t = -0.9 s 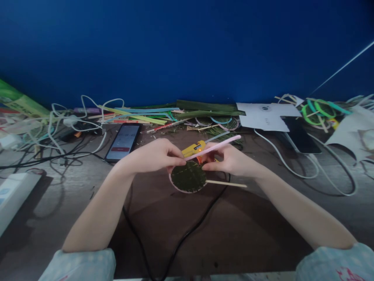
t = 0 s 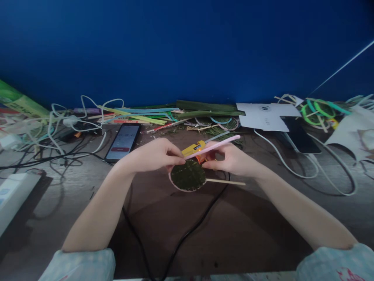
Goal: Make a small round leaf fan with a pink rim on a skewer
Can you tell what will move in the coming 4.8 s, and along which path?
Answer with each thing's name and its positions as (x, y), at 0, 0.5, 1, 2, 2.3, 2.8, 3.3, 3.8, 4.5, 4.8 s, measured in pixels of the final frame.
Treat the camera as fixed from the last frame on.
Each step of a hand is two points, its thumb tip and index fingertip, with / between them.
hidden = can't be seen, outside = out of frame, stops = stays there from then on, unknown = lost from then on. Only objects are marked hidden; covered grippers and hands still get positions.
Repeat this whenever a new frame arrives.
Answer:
round green leaf fan with pink rim on a skewer: (188, 176) (187, 165) (187, 164) (189, 171) (189, 172) (189, 173) (189, 172) (189, 172) (189, 171) (191, 176)
left hand: (184, 161)/(180, 170) (182, 152)/(179, 159) (182, 150)/(179, 158) (185, 156)/(182, 163) (187, 158)/(182, 165) (186, 158)/(181, 165) (186, 158)/(181, 165) (187, 158)/(182, 165) (185, 157)/(182, 163) (187, 161)/(184, 166)
right hand: (201, 166)/(200, 162) (210, 155)/(199, 155) (212, 155)/(199, 155) (210, 168)/(204, 159) (208, 171)/(201, 159) (207, 172)/(202, 161) (207, 172)/(201, 160) (207, 172)/(202, 162) (211, 167)/(207, 158) (214, 158)/(205, 146)

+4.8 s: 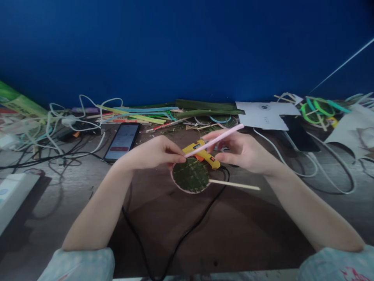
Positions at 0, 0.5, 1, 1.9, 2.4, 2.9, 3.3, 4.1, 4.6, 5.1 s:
round green leaf fan with pink rim on a skewer: (191, 176) (192, 173) (193, 171) (196, 163) (198, 160) (202, 159) (201, 169) (200, 166) (188, 156) (183, 155)
left hand: (186, 160)/(184, 166) (185, 159)/(182, 165) (185, 157)/(183, 164) (186, 150)/(187, 155) (187, 146)/(187, 155) (191, 150)/(192, 156) (196, 157)/(198, 159) (197, 164)/(195, 166) (181, 149)/(180, 152) (177, 147)/(176, 150)
right hand: (214, 157)/(204, 145) (219, 162)/(209, 160) (220, 167)/(217, 164) (216, 162)/(212, 155) (224, 161)/(211, 149) (214, 159)/(211, 149) (210, 167)/(203, 159) (209, 165)/(198, 160) (224, 141)/(215, 143) (207, 160)/(204, 153)

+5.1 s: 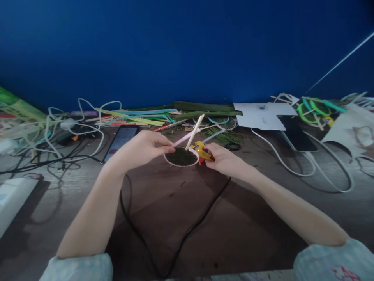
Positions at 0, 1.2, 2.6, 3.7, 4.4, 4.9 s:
yellow hot glue gun: (200, 149) (227, 124) (222, 132) (225, 132) stops
right hand: (206, 162)/(203, 155) (232, 138)/(225, 139) (229, 143)/(224, 142) (232, 143)/(226, 143) stops

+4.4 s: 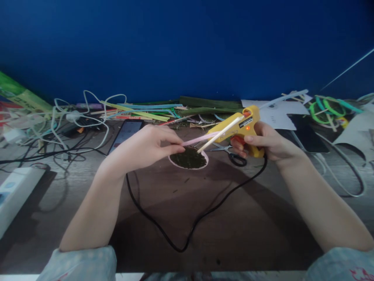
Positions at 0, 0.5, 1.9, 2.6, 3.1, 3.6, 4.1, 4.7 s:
round green leaf fan with pink rim on a skewer: (188, 158) (188, 159) (188, 158) (187, 158) (186, 156) (190, 162) (197, 155) (201, 168)
yellow hot glue gun: (240, 126) (239, 126) (242, 126) (243, 126) (239, 125) (210, 141) (206, 142) (206, 142)
left hand: (184, 149)/(184, 152) (184, 149)/(185, 152) (183, 149)/(184, 151) (182, 148)/(182, 151) (181, 147)/(182, 149) (187, 152)/(189, 154) (192, 145)/(193, 146) (198, 158)/(198, 161)
right hand: (244, 140)/(238, 140) (241, 140)/(238, 141) (245, 140)/(242, 141) (245, 140)/(240, 139) (238, 136)/(233, 137) (210, 147)/(204, 147) (214, 144)/(212, 145) (220, 157)/(212, 155)

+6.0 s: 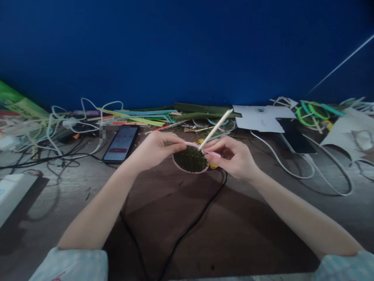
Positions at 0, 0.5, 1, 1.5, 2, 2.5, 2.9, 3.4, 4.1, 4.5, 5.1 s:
round green leaf fan with pink rim on a skewer: (191, 159) (193, 168) (193, 180) stops
left hand: (186, 147)/(188, 148) (191, 154)/(193, 152) (194, 169)/(192, 172) (190, 165)/(193, 168) (192, 168)/(194, 169) (191, 170)/(196, 170) (189, 174)/(196, 170) (192, 175)/(195, 171) (182, 149)/(185, 155) (140, 124)/(144, 136) (147, 131)/(148, 132)
right hand: (206, 158)/(206, 155) (201, 160)/(205, 158) (198, 170)/(196, 168) stops

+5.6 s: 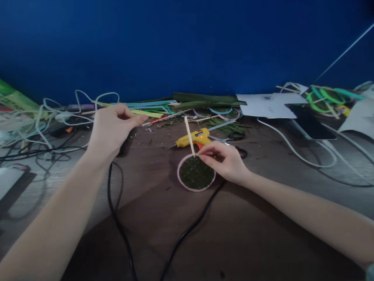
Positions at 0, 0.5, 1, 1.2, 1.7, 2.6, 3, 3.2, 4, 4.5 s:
round green leaf fan with pink rim on a skewer: (196, 173) (196, 173) (196, 173) (196, 173) (196, 173) (196, 172) (195, 171) (194, 172) (183, 161) (176, 156)
left hand: (146, 117)/(137, 124) (154, 129)/(156, 116) (153, 128)/(152, 124) (153, 128)/(153, 129) (149, 125)/(149, 127) (152, 126)/(153, 127) (175, 138)/(178, 142) (188, 151)/(190, 152) (186, 151)/(185, 152) (178, 143)/(176, 145)
right hand: (201, 157)/(199, 157) (201, 158)/(199, 157) (201, 158)/(199, 157) (201, 158)/(199, 157) (201, 158)/(199, 157) (201, 158)/(199, 157) (201, 157)/(199, 156) (200, 158)/(197, 158) (212, 136)/(209, 142) (208, 149)/(210, 145)

